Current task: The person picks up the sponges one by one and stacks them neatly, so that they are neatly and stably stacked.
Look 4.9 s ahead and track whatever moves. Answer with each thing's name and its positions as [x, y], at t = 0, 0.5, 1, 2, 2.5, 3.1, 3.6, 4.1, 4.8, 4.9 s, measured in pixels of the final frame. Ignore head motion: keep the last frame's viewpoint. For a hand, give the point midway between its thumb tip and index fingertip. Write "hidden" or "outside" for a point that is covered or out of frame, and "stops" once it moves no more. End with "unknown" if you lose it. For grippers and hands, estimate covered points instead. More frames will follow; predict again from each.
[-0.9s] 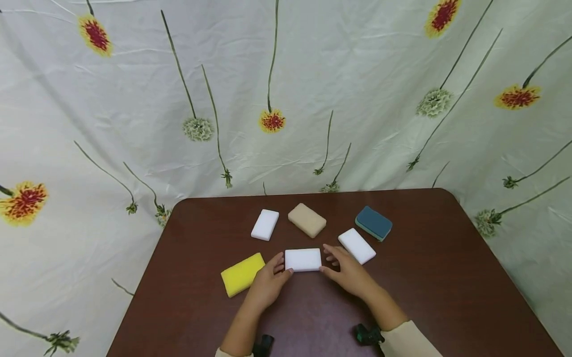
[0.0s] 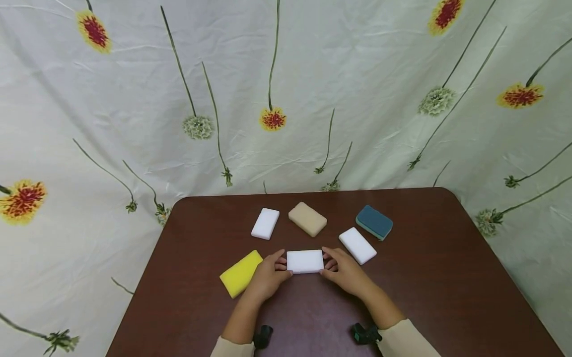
right hand: [309, 259] [309, 260] [309, 255] [308, 233] [310, 228] stops

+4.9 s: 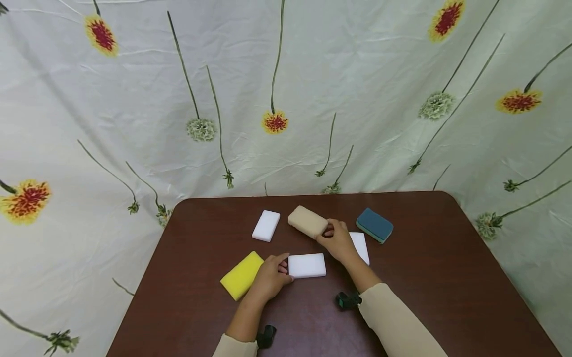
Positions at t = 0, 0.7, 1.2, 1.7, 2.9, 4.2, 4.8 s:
beige sponge: [307, 222] [308, 226] [307, 237] [306, 251] [307, 262] stops
right hand: [309, 227] [313, 231] [313, 240] [312, 251] [313, 258] [313, 255] [326, 246]

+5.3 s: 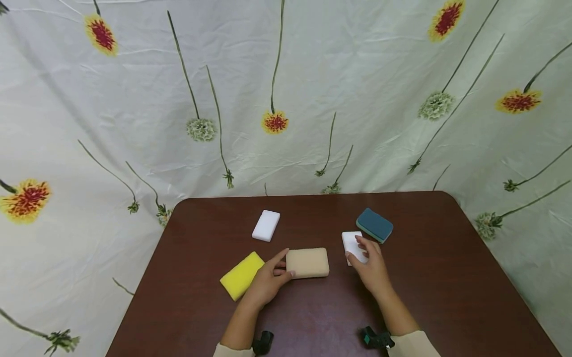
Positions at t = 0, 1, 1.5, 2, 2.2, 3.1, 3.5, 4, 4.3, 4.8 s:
white sponge: [354, 247] [356, 248] [356, 248] [355, 247] [355, 246] [350, 243] [347, 240] [339, 241] [337, 241] [330, 245]
right hand: [339, 244] [349, 251] [346, 253] [346, 253] [346, 252] [346, 249] [345, 246] [341, 248] [341, 249] [334, 250]

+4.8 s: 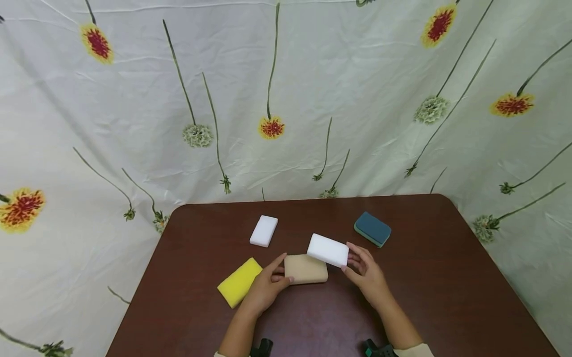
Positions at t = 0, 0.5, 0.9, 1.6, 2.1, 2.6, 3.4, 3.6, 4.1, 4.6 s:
white sponge: [328, 250] [317, 259] [311, 263] [307, 266] stops
right hand: [332, 255] [322, 260] [316, 262] [312, 263] [311, 264] [310, 263] [313, 258] [319, 253] [337, 241] [350, 234]

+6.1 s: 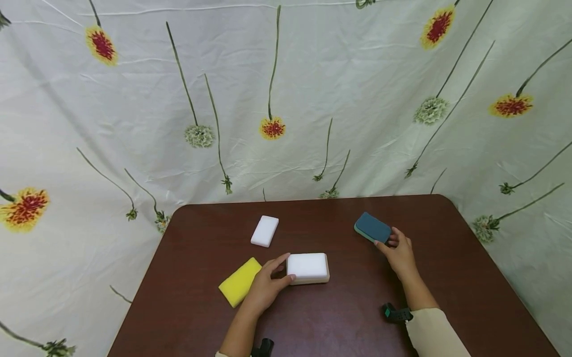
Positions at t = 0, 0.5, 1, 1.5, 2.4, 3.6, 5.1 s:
blue and green sponge: [373, 228] [372, 228] [372, 228] [372, 228] [371, 228] [361, 226] [324, 246]
right hand: [373, 234] [373, 235] [372, 234] [371, 234] [370, 230] [363, 230] [327, 247]

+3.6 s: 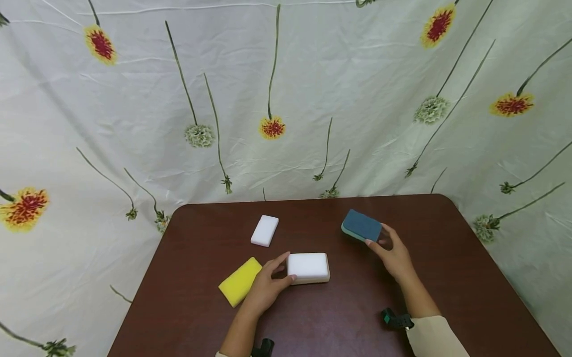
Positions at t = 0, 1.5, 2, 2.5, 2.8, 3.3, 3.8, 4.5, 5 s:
blue and green sponge: [361, 226] [324, 246] [315, 252] [309, 258] stops
right hand: [363, 230] [327, 247] [317, 253] [311, 258] stops

